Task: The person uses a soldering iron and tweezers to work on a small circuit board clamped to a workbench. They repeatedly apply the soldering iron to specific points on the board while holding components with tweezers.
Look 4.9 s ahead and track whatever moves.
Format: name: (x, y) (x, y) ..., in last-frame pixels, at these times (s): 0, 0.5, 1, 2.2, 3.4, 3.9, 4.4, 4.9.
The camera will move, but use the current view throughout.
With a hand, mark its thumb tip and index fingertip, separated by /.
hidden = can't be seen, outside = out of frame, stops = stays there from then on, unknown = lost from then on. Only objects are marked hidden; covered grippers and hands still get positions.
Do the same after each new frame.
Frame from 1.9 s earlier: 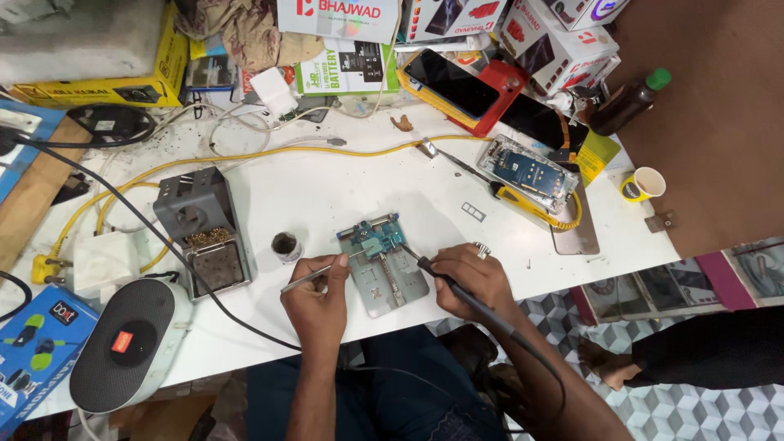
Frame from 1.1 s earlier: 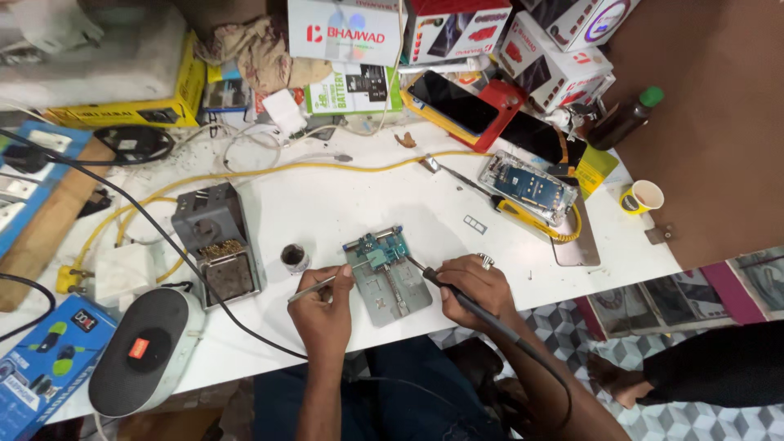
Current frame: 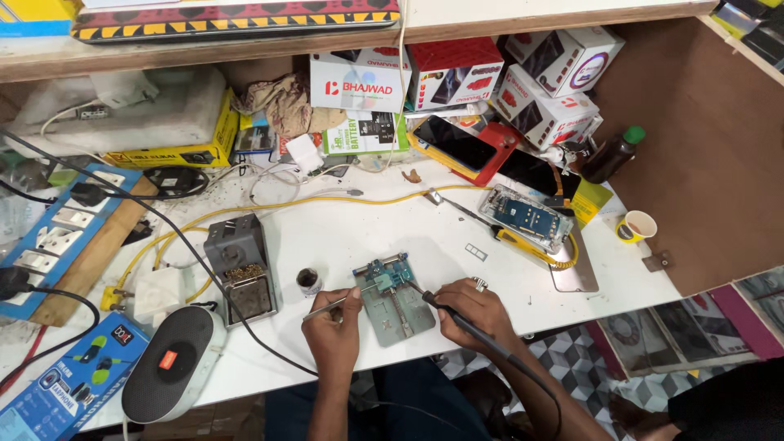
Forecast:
black soldering iron: (463, 322) (462, 322) (476, 314) (482, 311) (489, 294) (492, 294) stops
right hand: (441, 310)/(440, 301) (441, 308)/(440, 300) (450, 308)/(448, 300) (460, 312)/(454, 303) (464, 287)/(461, 295) (467, 283)/(467, 294) (465, 293)/(467, 296) (469, 291)/(469, 294)

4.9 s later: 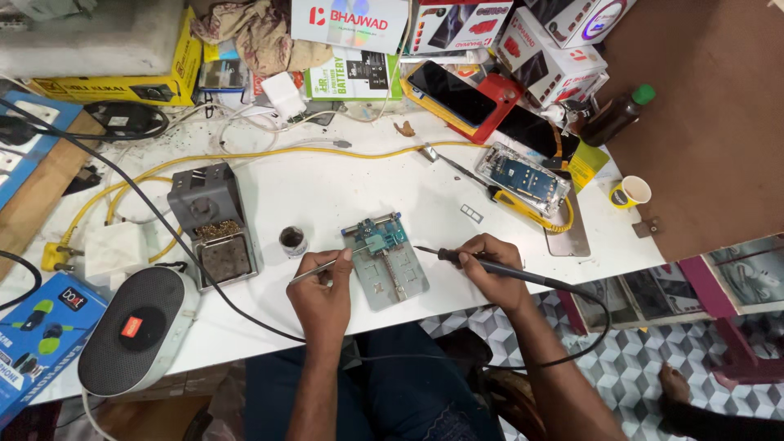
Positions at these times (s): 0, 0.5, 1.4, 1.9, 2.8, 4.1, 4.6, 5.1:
black soldering iron: (488, 265) (485, 269) (472, 280) stops
right hand: (462, 256)/(462, 259) (456, 259)/(459, 262) (445, 269)/(452, 265) stops

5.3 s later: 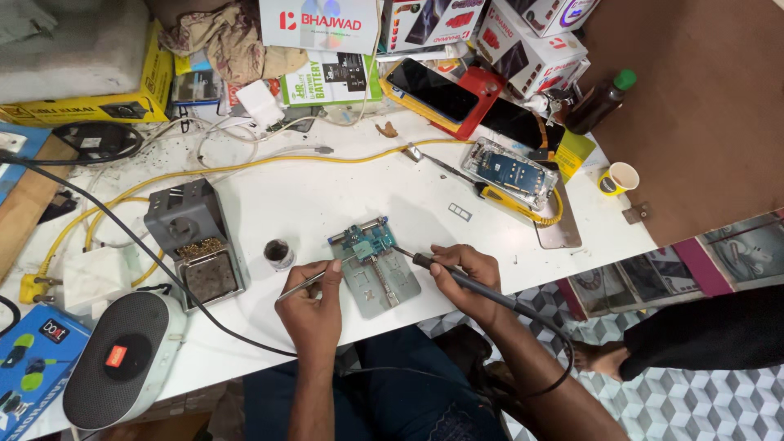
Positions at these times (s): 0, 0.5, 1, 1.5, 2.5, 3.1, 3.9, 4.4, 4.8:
black soldering iron: (461, 279) (461, 279) (461, 280) (460, 278) (457, 281) (464, 273) (449, 271) (447, 267) (447, 265)

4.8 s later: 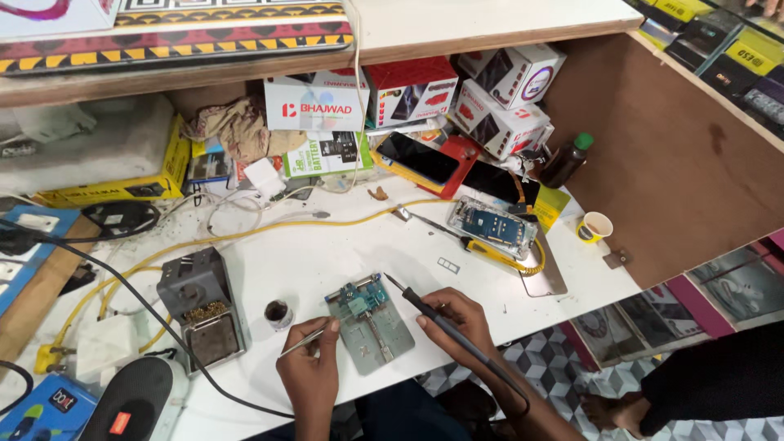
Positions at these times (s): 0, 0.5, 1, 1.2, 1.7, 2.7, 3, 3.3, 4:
right hand: (420, 320)/(423, 304) (420, 320)/(422, 304) (422, 321)/(423, 304) (422, 321)/(424, 305) (423, 320)/(426, 304) (425, 318)/(423, 300) (424, 318)/(424, 300) (424, 318)/(423, 304) (425, 322)/(435, 318)

